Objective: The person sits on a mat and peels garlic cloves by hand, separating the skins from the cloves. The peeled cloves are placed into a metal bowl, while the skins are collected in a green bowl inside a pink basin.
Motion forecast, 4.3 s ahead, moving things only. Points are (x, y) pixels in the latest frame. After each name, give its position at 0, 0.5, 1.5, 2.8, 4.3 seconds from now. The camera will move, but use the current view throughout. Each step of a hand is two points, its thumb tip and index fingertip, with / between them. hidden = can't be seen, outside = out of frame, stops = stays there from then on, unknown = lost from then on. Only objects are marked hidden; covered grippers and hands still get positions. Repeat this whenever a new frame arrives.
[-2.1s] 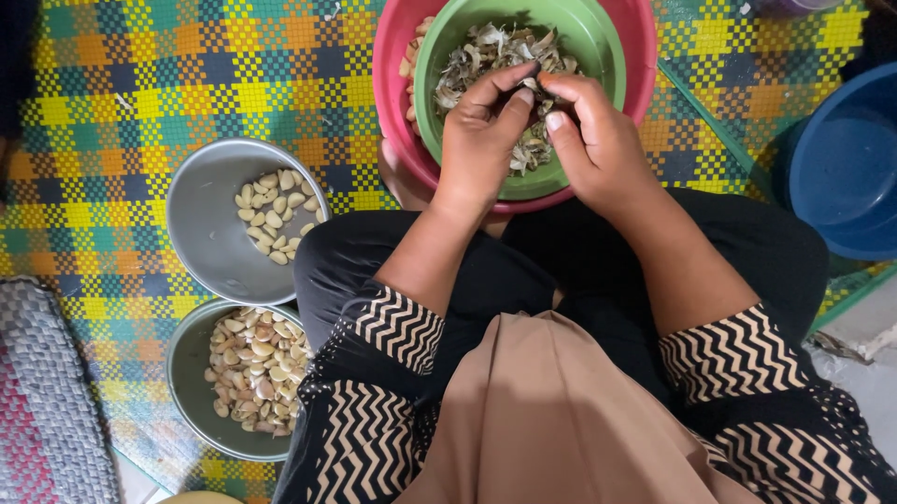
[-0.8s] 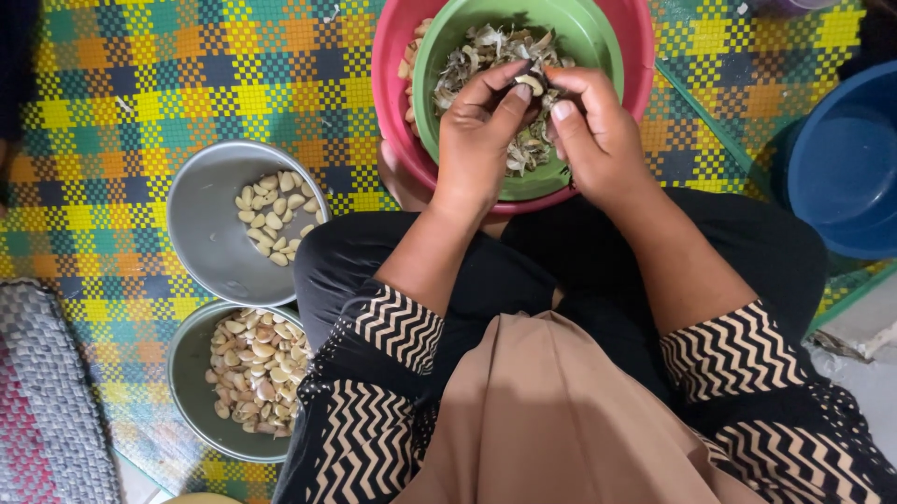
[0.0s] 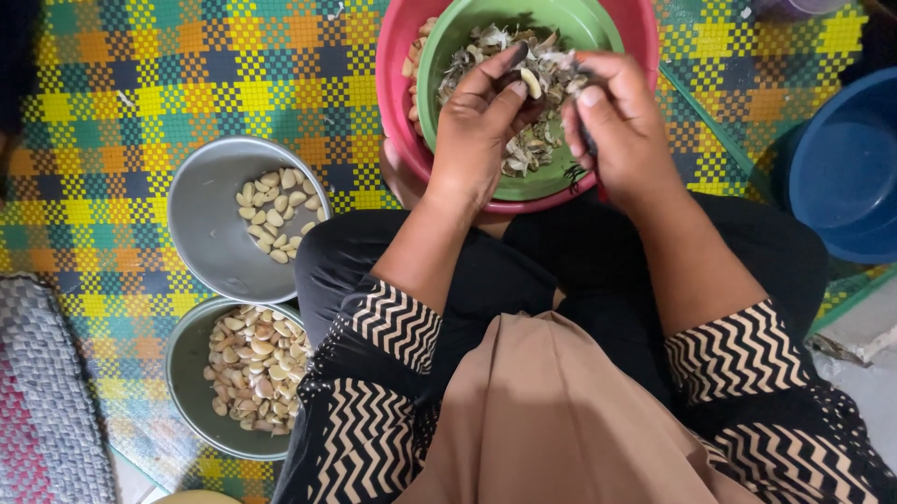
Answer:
small black-handled knife: (584, 126) (631, 109) (635, 117) (660, 83) (614, 118)
garlic clove: (530, 83) (299, 142) hidden hidden hidden
left hand: (522, 86)/(520, 48) (297, 150)/(280, 115) (274, 241)/(246, 203) (496, 117)/(510, 104) (587, 95)/(596, 66)
right hand: (583, 94)/(572, 67) (609, 78)/(603, 73) (606, 105)/(603, 106) (635, 85)/(624, 65) (619, 93)/(612, 75)

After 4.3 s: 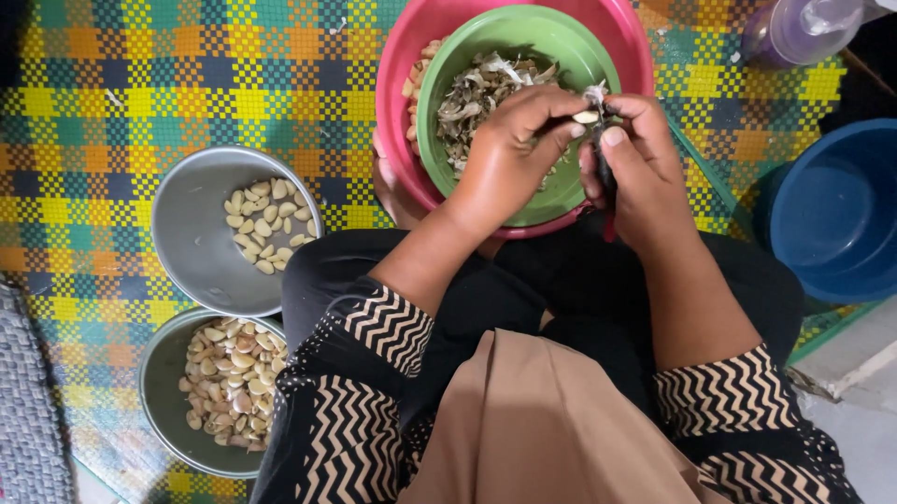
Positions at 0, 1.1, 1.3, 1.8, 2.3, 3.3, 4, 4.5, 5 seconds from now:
small black-handled knife: (603, 154) (595, 134) (586, 134) (593, 145) (578, 140) (589, 139) stops
garlic clove: (586, 116) (573, 100) (575, 104) (582, 114) (569, 110) (572, 107) (584, 112) (578, 103) (579, 105)
left hand: (577, 130)/(587, 104) (558, 111)/(563, 93) (560, 111)/(563, 97) (566, 121)/(574, 104) (558, 111)/(571, 88) (557, 109)/(568, 87) (568, 118)/(573, 98) stops
right hand: (608, 131)/(602, 112) (603, 137)/(605, 86) (592, 142)/(595, 93) (600, 134)/(594, 115) (587, 149)/(585, 95) (597, 139)/(595, 95) (600, 128)/(593, 107) (592, 144)/(596, 88) (591, 145)/(598, 98)

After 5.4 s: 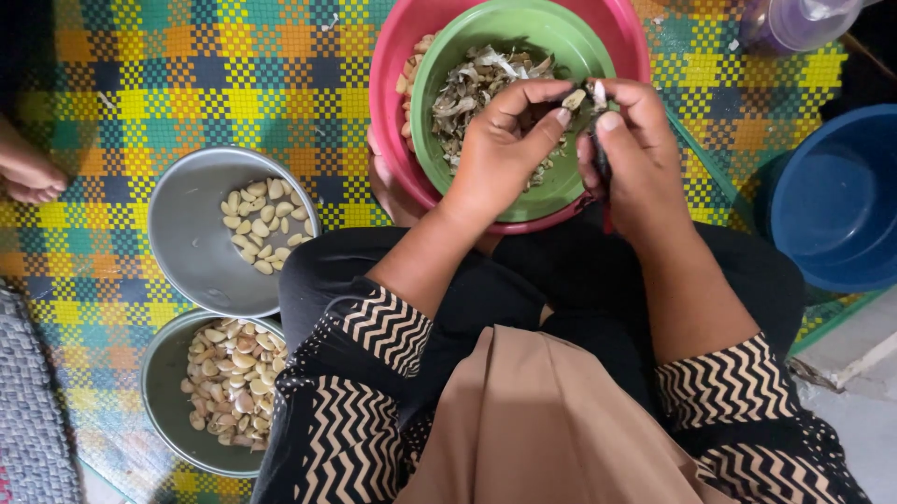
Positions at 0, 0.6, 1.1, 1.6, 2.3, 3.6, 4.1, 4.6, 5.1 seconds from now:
small black-handled knife: (600, 151) (591, 138) (582, 135) (599, 134) (593, 118) (577, 139) (570, 133) (570, 134) (595, 149)
garlic clove: (573, 99) (562, 91) (572, 106) (402, 39) hidden hidden hidden hidden hidden
left hand: (565, 117)/(569, 89) (550, 99)/(559, 79) (565, 123)/(570, 92) (400, 46)/(398, 26) (469, 136)/(472, 137) (550, 105)/(559, 69) (545, 100)/(546, 90) (554, 111)/(558, 91) (548, 109)/(554, 89)
right hand: (603, 116)/(593, 96) (597, 127)/(590, 83) (592, 131)/(590, 89) (605, 105)/(596, 79) (600, 109)/(589, 84) (586, 124)/(572, 87) (577, 130)/(579, 83) (580, 131)/(584, 80) (596, 114)/(586, 100)

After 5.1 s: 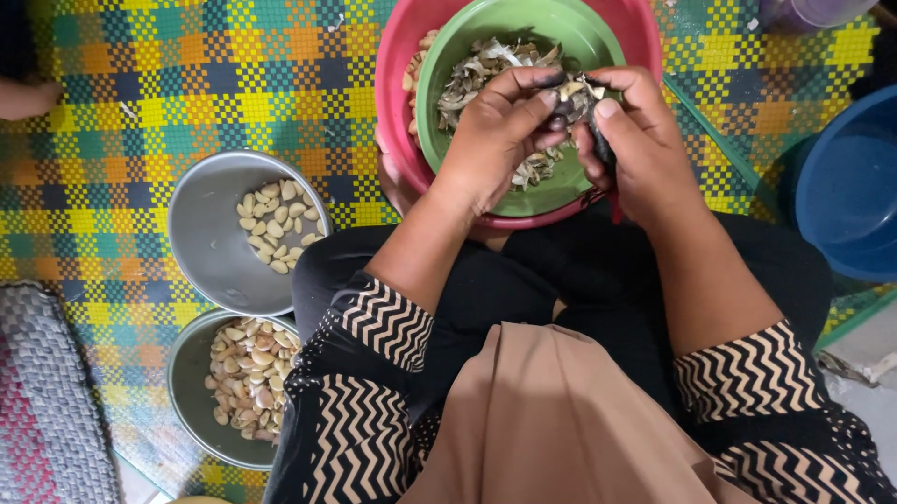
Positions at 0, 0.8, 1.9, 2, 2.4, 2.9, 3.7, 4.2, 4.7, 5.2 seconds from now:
small black-handled knife: (600, 140) (578, 119) (593, 142) (596, 135) (608, 123) (618, 117) (585, 121) stops
garlic clove: (572, 92) (567, 91) (568, 94) (549, 82) hidden hidden hidden hidden hidden hidden
left hand: (551, 100)/(557, 79) (559, 105)/(562, 75) (555, 104)/(561, 80) (534, 91)/(542, 67) (487, 127)/(500, 122) (516, 129)/(510, 123) (555, 95)/(551, 56) (561, 102)/(562, 63) (561, 96)/(561, 66) (565, 103)/(566, 72)
right hand: (600, 104)/(589, 90) (584, 116)/(587, 64) (592, 108)/(580, 77) (595, 106)/(587, 58) (612, 97)/(607, 53) (625, 93)/(619, 51) (587, 113)/(585, 72) (592, 113)/(585, 71) (594, 113)/(592, 67) (601, 111)/(590, 74)

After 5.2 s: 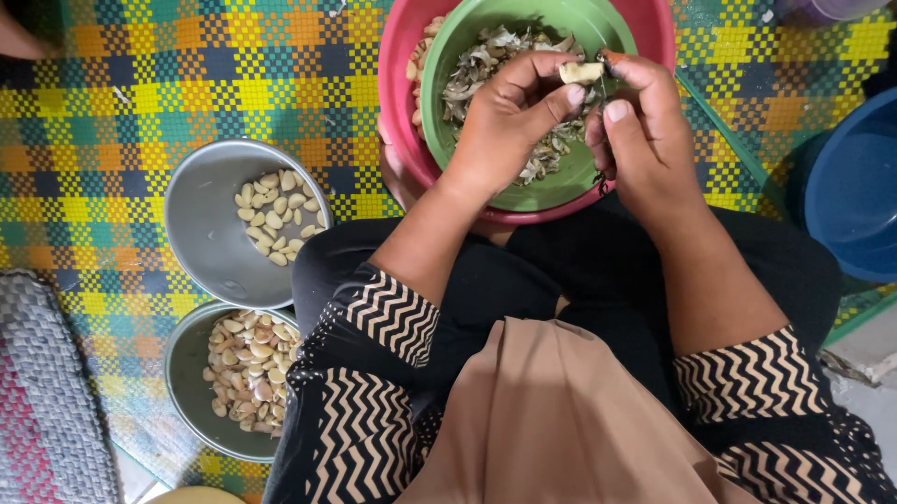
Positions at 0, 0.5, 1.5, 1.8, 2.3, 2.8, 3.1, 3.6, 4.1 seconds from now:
small black-handled knife: (604, 115) (612, 111) (610, 107) (600, 114) (594, 111) (627, 118) (650, 100) (692, 90) (689, 91)
large garlic clove: (580, 71) (587, 78) (590, 82) (583, 80) (580, 89) (434, 8) hidden hidden hidden
left hand: (578, 95)/(579, 63) (582, 98)/(583, 65) (586, 105)/(590, 64) (569, 93)/(583, 58) (561, 95)/(581, 72) (431, 21)/(434, 11) (407, 32)/outside (537, 161)/(558, 141) (487, 102)/(524, 73)
right hand: (615, 104)/(605, 66) (622, 92)/(616, 76) (620, 97)/(614, 75) (607, 112)/(603, 64) (604, 116)/(606, 68) (635, 79)/(626, 55) (661, 64)/(660, 41) (716, 46)/(713, 18) (709, 51)/(708, 26)

